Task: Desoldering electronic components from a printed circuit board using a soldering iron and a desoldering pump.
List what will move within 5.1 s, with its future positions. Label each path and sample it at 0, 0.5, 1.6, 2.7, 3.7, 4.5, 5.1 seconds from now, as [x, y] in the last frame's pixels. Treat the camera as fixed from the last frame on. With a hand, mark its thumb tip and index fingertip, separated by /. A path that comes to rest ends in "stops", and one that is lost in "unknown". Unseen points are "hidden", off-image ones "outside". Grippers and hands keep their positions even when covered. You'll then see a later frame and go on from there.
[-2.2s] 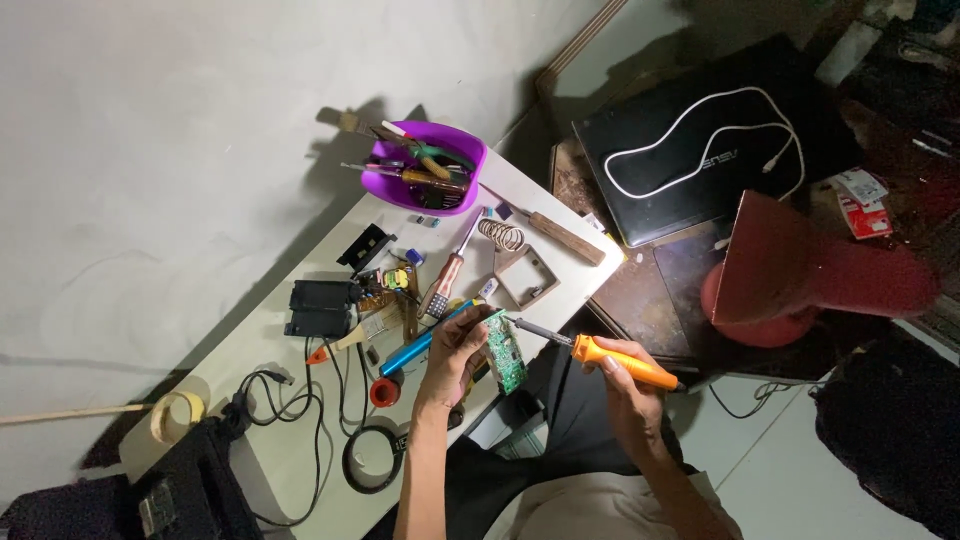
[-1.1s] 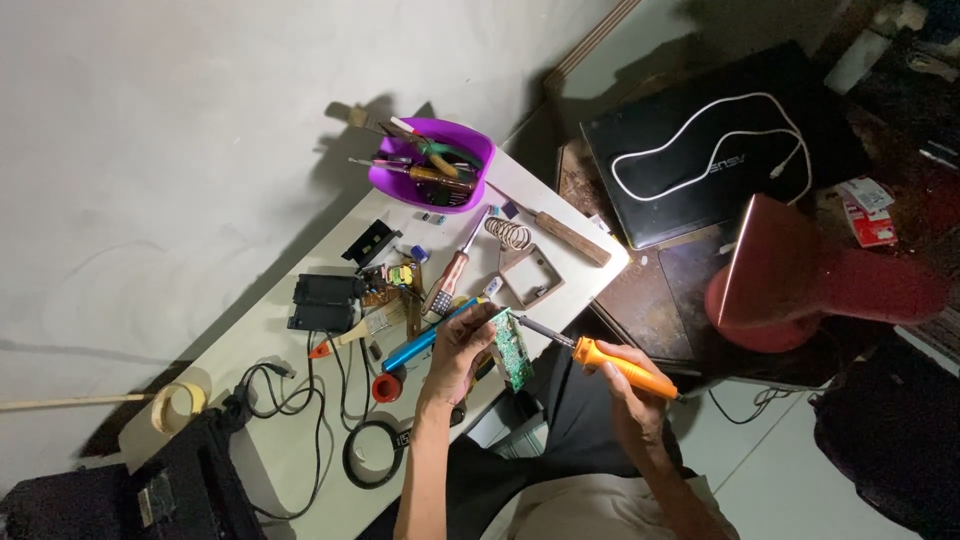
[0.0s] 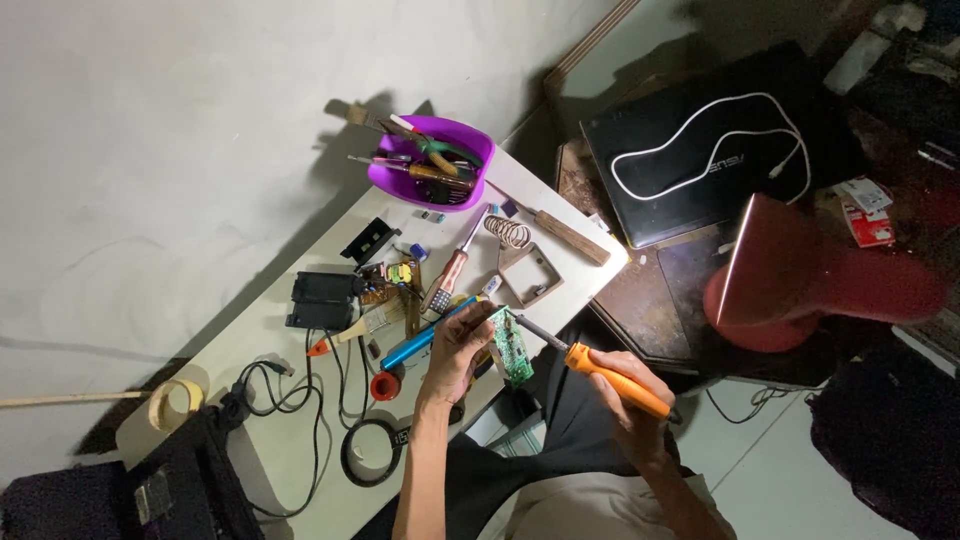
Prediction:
orange-handled soldering iron: [588, 363] [588, 363] [584, 371] [587, 363] [585, 336] [586, 330] [586, 321]
left hand: [491, 328]/[497, 307] [490, 326]/[498, 308] [483, 325]/[488, 305] [482, 327]/[486, 311] [474, 311]/[485, 301] stops
right hand: [595, 377]/[594, 358] [592, 378]/[593, 358] [589, 384]/[591, 362] [597, 374]/[592, 354] [599, 340]/[589, 320] [601, 331]/[589, 313] [602, 320]/[590, 308]

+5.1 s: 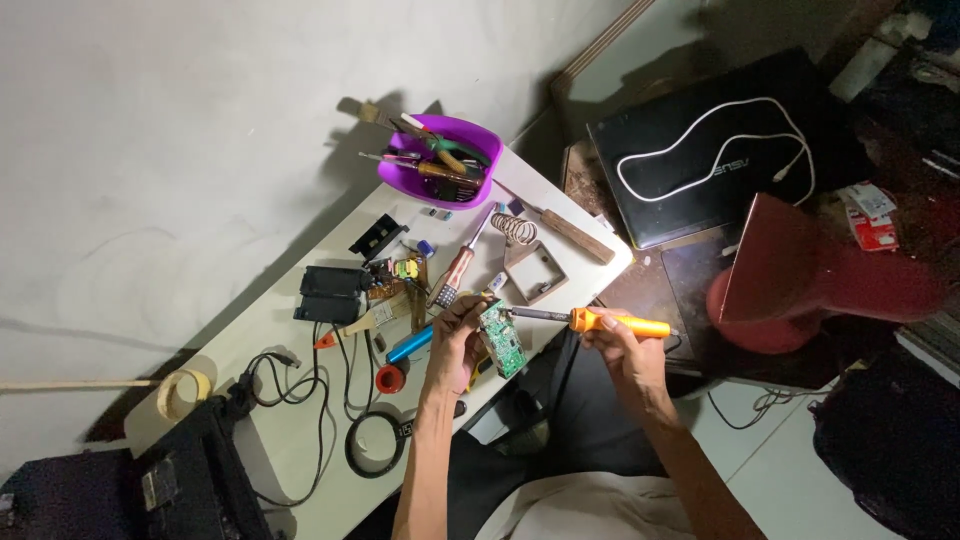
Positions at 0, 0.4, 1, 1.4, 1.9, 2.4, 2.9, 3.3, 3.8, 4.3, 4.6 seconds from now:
orange-handled soldering iron: [591, 320] [594, 317] [595, 305] [595, 300] [596, 290] [597, 288] [596, 285] [596, 288] [595, 307] stops
right hand: [607, 318]/[595, 307] [611, 316]/[601, 306] [611, 301]/[597, 292] [611, 294]/[598, 287] [611, 285]/[595, 277] [610, 281]/[595, 274] [611, 273]/[595, 270] [612, 279]/[597, 275] [607, 305]/[595, 291] stops

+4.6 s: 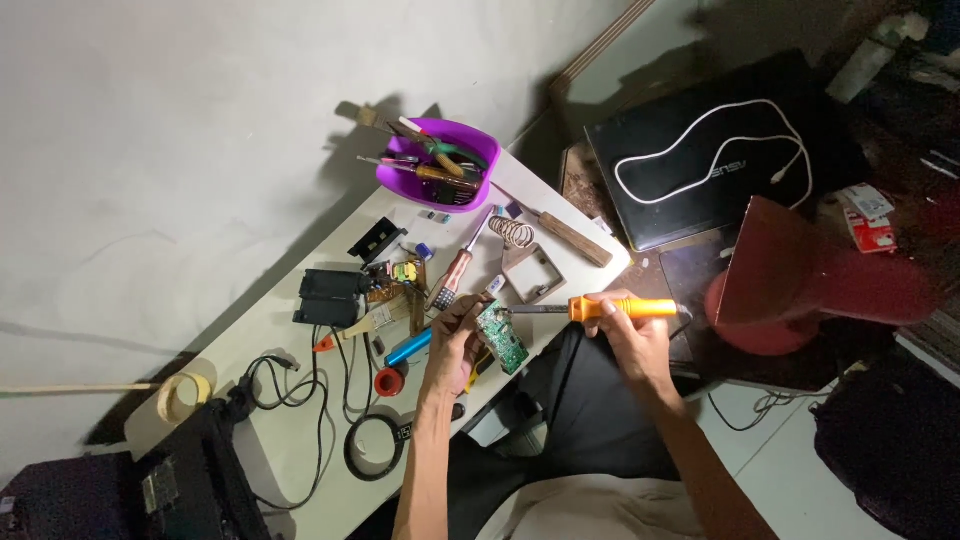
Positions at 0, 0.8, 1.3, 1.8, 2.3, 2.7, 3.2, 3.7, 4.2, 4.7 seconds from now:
orange-handled soldering iron: [591, 309] [590, 316] [589, 328] [571, 380] [585, 375] [570, 376] [558, 376] stops
left hand: [489, 316]/[492, 297] [478, 312]/[481, 302] [481, 307]/[468, 302] [475, 310]/[478, 301] [476, 308]/[484, 303] [476, 308]/[484, 295] [476, 307]/[486, 297] [475, 309]/[479, 295] [477, 306]/[485, 292] [475, 311]/[477, 303]
right hand: [607, 302]/[591, 295] [603, 314]/[589, 303] [599, 330]/[590, 315] [565, 395]/[568, 371] [583, 392]/[589, 369] [566, 391]/[572, 370] [555, 395]/[559, 371] stops

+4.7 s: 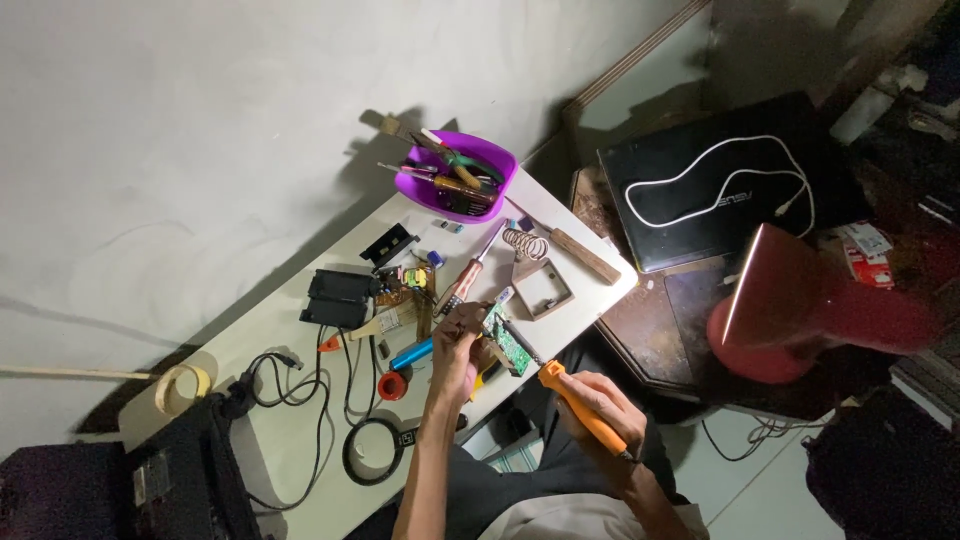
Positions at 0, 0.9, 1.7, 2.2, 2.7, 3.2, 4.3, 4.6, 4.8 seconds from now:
orange-handled soldering iron: [559, 382] [591, 374] [603, 360] [596, 350] [599, 343] [582, 334] [606, 367] stops
green circuit board: [509, 343] [510, 346] [511, 343] [540, 350] [545, 344] [534, 338] [536, 329] stops
left hand: [482, 320]/[484, 312] [492, 318]/[492, 307] [491, 316]/[492, 309] [512, 325]/[519, 325] [515, 326]/[529, 313] [510, 311]/[529, 310] [506, 309]/[522, 300] stops
right hand: [556, 403]/[562, 378] [597, 387]/[596, 364] [606, 384]/[606, 355] [541, 390]/[580, 357] [547, 378]/[582, 352] [528, 363]/[566, 338] [622, 382]/[615, 361] stops

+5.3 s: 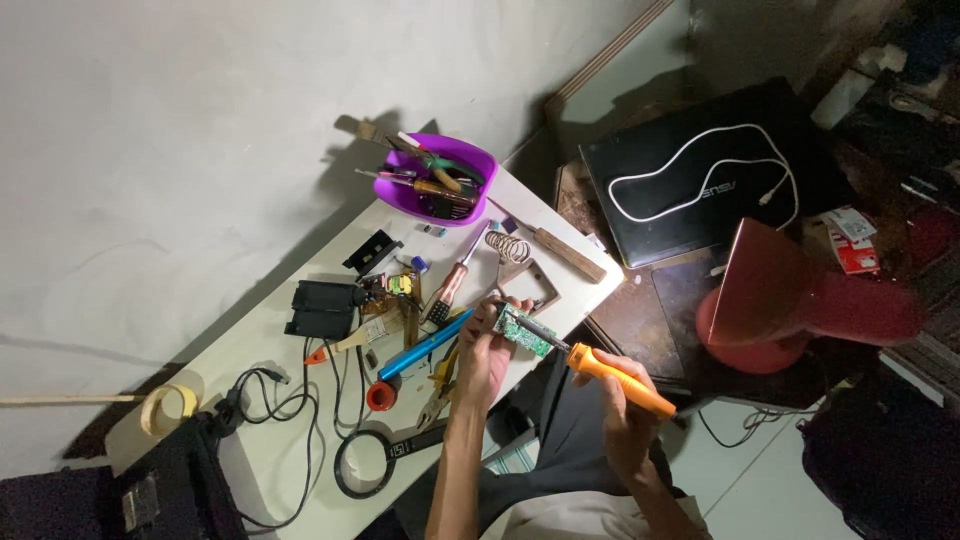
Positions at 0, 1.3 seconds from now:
orange-handled soldering iron: [591, 364] [619, 362]
left hand: [491, 314]/[508, 304] [511, 306]/[527, 304]
right hand: [605, 374]/[599, 356] [642, 377]/[629, 358]

